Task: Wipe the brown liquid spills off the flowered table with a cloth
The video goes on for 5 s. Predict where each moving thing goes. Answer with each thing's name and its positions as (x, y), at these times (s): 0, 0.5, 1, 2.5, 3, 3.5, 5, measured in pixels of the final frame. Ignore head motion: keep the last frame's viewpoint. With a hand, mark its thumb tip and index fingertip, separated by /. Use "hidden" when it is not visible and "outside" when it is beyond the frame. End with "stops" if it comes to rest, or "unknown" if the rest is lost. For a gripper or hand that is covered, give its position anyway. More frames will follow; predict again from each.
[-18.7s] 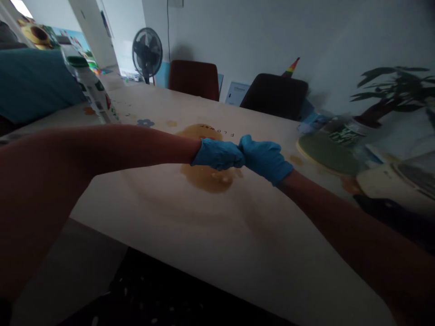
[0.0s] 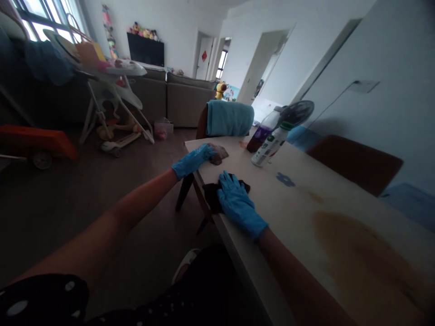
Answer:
black cloth: (224, 194) (255, 252) (265, 252) (250, 239) (242, 199) (228, 184) (214, 183)
left hand: (212, 150)/(217, 151) (231, 198)/(243, 179) (278, 283)/(282, 238) unknown
right hand: (221, 190)/(219, 177) (259, 245)/(267, 218) (252, 256)/(258, 224) (240, 239)/(246, 208) (241, 189)/(240, 179) (217, 176)/(222, 166) (217, 175)/(211, 162)

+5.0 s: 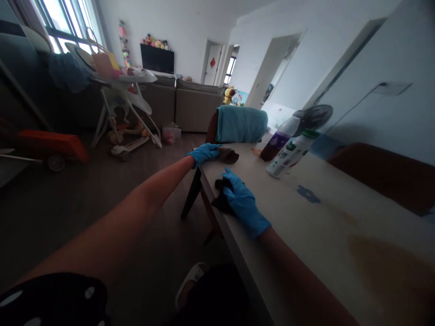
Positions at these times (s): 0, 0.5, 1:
black cloth: (224, 196) (220, 180) (258, 237)
right hand: (228, 186)/(221, 172) (218, 175)/(214, 168) (249, 231)/(241, 213)

